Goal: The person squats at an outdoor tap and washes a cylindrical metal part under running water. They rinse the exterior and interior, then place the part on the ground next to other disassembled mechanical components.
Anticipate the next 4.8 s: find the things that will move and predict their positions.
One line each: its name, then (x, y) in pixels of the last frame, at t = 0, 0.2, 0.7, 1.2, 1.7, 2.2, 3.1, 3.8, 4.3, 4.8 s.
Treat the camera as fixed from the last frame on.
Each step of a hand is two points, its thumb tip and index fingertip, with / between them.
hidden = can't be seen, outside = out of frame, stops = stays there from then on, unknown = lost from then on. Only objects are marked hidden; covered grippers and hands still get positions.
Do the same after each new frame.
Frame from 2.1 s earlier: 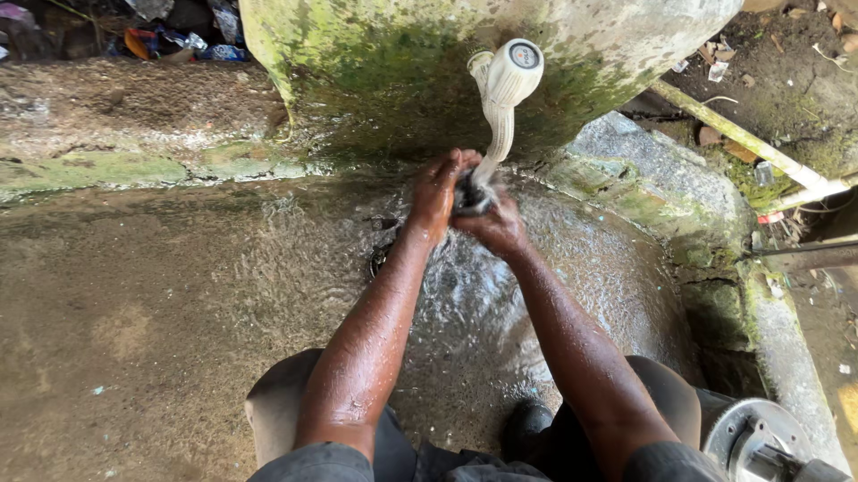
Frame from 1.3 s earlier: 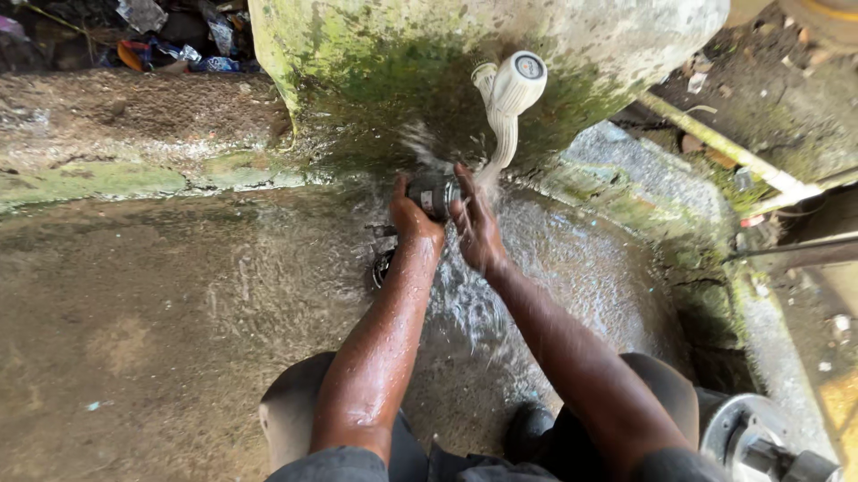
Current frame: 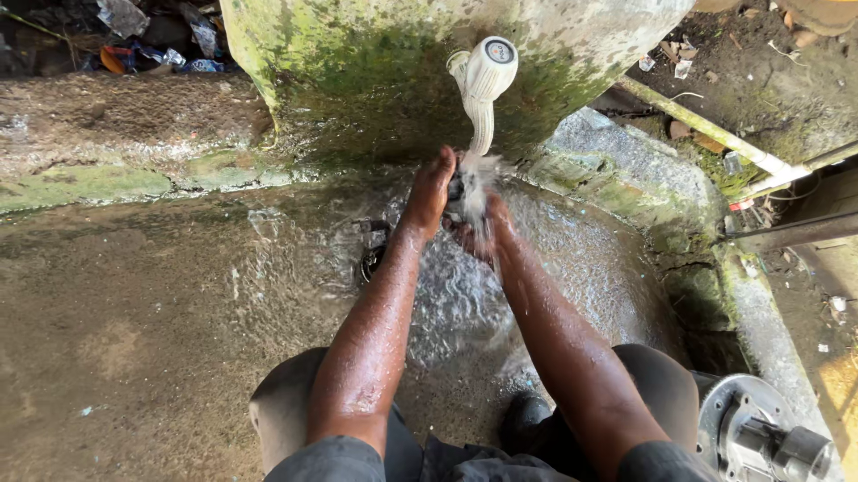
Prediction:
small silver metal cylinder (solenoid): (464, 195) (470, 205) (480, 203) (517, 222) (561, 234) (593, 239) (460, 189) (499, 180) (620, 280) (641, 322)
left hand: (442, 150)/(458, 148) (429, 149)/(483, 158) (474, 170)/(482, 156) (507, 185)/(509, 180) (541, 202)/(550, 191) (575, 228)/(571, 194) (408, 163)/(432, 174) (483, 165)/(453, 144) (588, 293)/(611, 256) (617, 333)/(628, 323)
right hand: (477, 181)/(452, 191) (484, 187)/(456, 189) (483, 193)/(459, 193) (507, 215)/(485, 216) (534, 225)/(512, 234) (554, 233)/(530, 231) (438, 202)/(477, 161) (515, 229)/(510, 188) (703, 272)/(718, 223) (715, 260)/(740, 228)

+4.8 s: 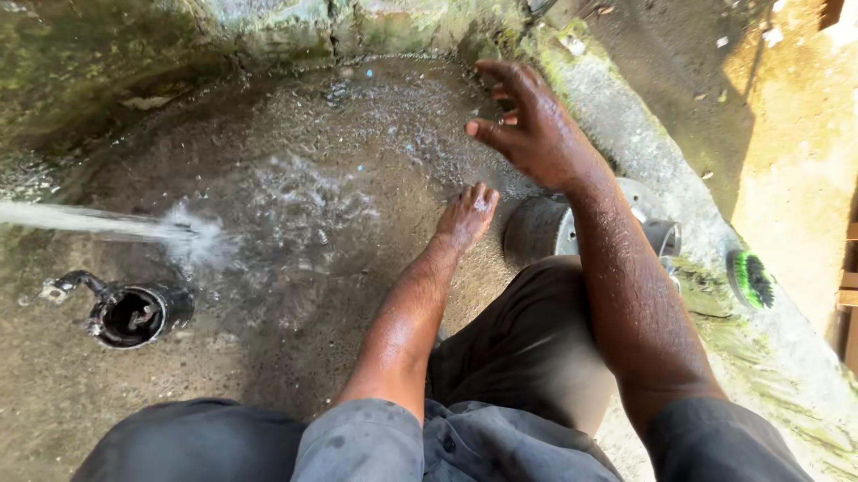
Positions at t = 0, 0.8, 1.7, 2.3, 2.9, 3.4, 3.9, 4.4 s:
small silver metal cylinder (solenoid): (480, 204) (456, 235) (456, 235) (456, 235) (456, 235) (456, 235) hidden hidden
black hollow cylindrical motor housing: (141, 313) (155, 338) (173, 298) (163, 302) (142, 323) (132, 344) (155, 330) (136, 293)
left hand: (485, 211)/(488, 197) (230, 345)/(224, 342) (230, 278)/(152, 277) (247, 289)/(155, 259) (231, 310)/(135, 280) (228, 319)/(146, 288) (228, 323)/(144, 288) (222, 288)/(111, 260)
right hand: (468, 127)/(481, 64) (286, 207)/(264, 133) (268, 288)/(254, 233) (140, 240)/(135, 235) (105, 218)/(133, 232) (108, 240)/(110, 221) (143, 185)/(143, 185) (132, 179)/(151, 196)

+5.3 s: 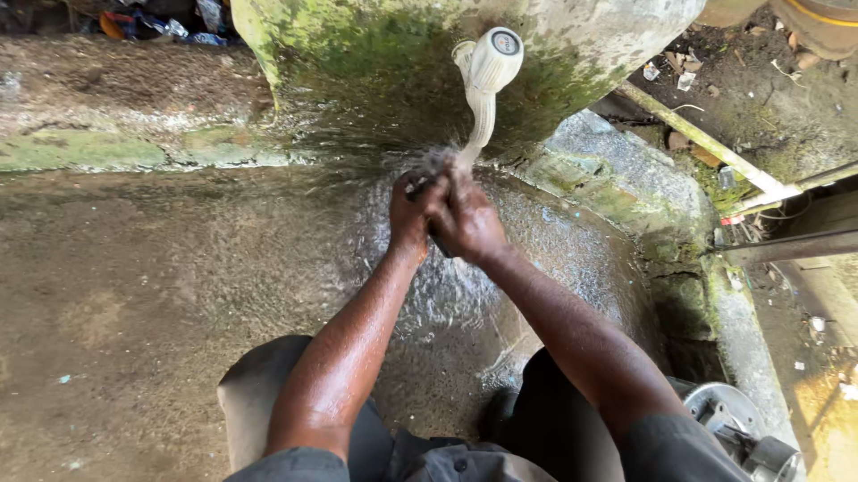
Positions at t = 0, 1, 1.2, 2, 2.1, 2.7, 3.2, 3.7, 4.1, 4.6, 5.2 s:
black hollow cylindrical motor housing: (437, 214) (443, 199) (449, 198) (459, 209) (444, 213) (459, 186) (434, 197) (450, 187) (453, 183) (449, 204) (442, 187)
left hand: (441, 188)/(425, 173) (401, 159)/(431, 160) (411, 154)/(427, 151) (428, 168)/(445, 160) (424, 166)/(445, 161) (428, 142)/(432, 134) (418, 155)/(444, 154) (419, 159)/(448, 159) (413, 138)/(429, 144) (402, 159)/(429, 154) (384, 166)/(426, 155)
right hand: (434, 198)/(454, 153) (460, 173)/(433, 191) (467, 178)/(439, 188) (437, 148)/(441, 158) (424, 165)/(438, 156) (471, 177)/(447, 174) (435, 205)/(426, 173) (441, 185)/(466, 160) (470, 174)/(450, 173) (419, 170)/(416, 150) (464, 177)/(467, 161)

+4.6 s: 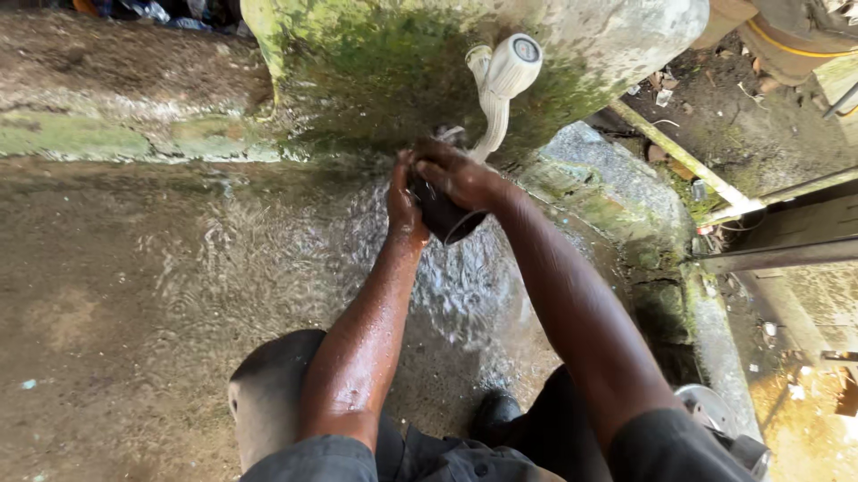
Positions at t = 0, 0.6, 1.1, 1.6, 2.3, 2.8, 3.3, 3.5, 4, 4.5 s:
black hollow cylindrical motor housing: (448, 204) (440, 186) (427, 180) (427, 175) (436, 180) (429, 178) (427, 172) (421, 175) (445, 181) (440, 190)
left hand: (401, 156)/(428, 152) (382, 162)/(424, 152) (385, 160)/(409, 160) (381, 152)/(406, 142) (398, 149)/(428, 146) (387, 151)/(416, 146) (386, 148)/(412, 142) (380, 157)/(409, 145) (407, 155)/(439, 149) (408, 156)/(432, 159)
right hand: (423, 168)/(417, 147) (463, 176)/(465, 161) (451, 177)/(447, 163) (444, 193)/(436, 198) (480, 205)/(454, 178) (426, 243)/(423, 192) (448, 235)/(437, 200) (448, 199)/(453, 174) (468, 184)/(451, 184) (462, 221)/(461, 211)

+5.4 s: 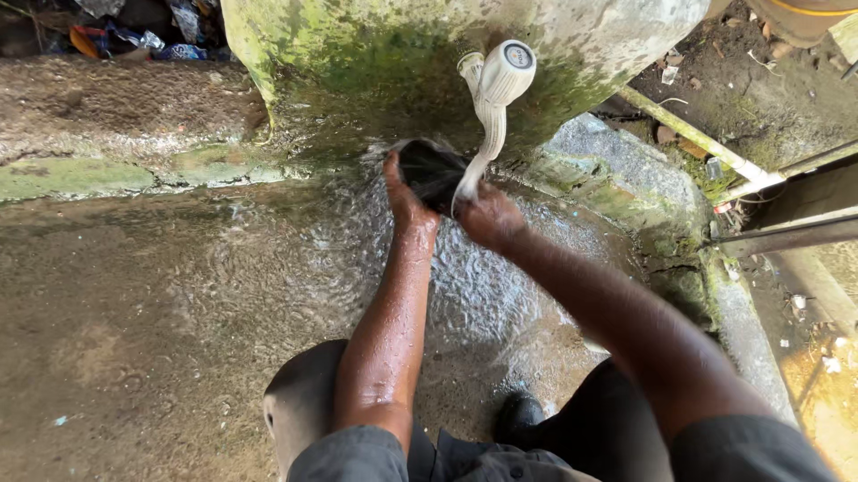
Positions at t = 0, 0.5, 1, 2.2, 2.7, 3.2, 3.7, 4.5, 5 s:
left hand: (391, 159)/(418, 149) (375, 175)/(402, 156) (372, 176)/(402, 156) (405, 164)/(424, 158) (400, 161)/(413, 154) (402, 164)/(421, 154) (383, 153)/(412, 147) (376, 164)/(405, 150) (389, 168)/(415, 162)
right hand: (473, 217)/(454, 194) (476, 223)/(448, 198) (440, 199)/(430, 190) (447, 223)/(439, 221) (444, 240)/(443, 197) (445, 177)/(449, 182) (459, 225)/(450, 204) (448, 222)/(445, 209) (463, 183)/(465, 185)

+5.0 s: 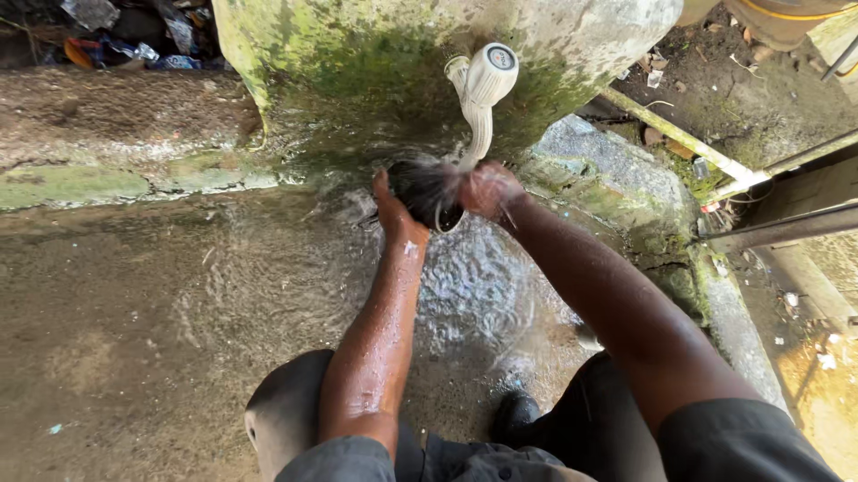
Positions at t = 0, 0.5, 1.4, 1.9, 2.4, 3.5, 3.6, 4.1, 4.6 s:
black hollow cylindrical motor housing: (426, 194) (418, 192) (452, 202) (453, 203) (461, 199) (469, 196) (462, 209) (440, 205) (436, 192)
left hand: (379, 171)/(406, 164) (367, 175)/(397, 161) (416, 192)/(455, 216) (414, 186)/(434, 192) (434, 183)/(447, 179) (443, 166)/(447, 176) (453, 170)/(450, 171) (413, 163)/(446, 166) (399, 172)/(406, 177)
right hand: (455, 184)/(457, 185) (443, 216)/(434, 229) (453, 242)/(472, 166) (461, 226)/(483, 173) (463, 231)/(496, 171) (476, 181)/(491, 154) (481, 169)/(478, 158) (457, 188)/(437, 167) (460, 199)/(464, 170)

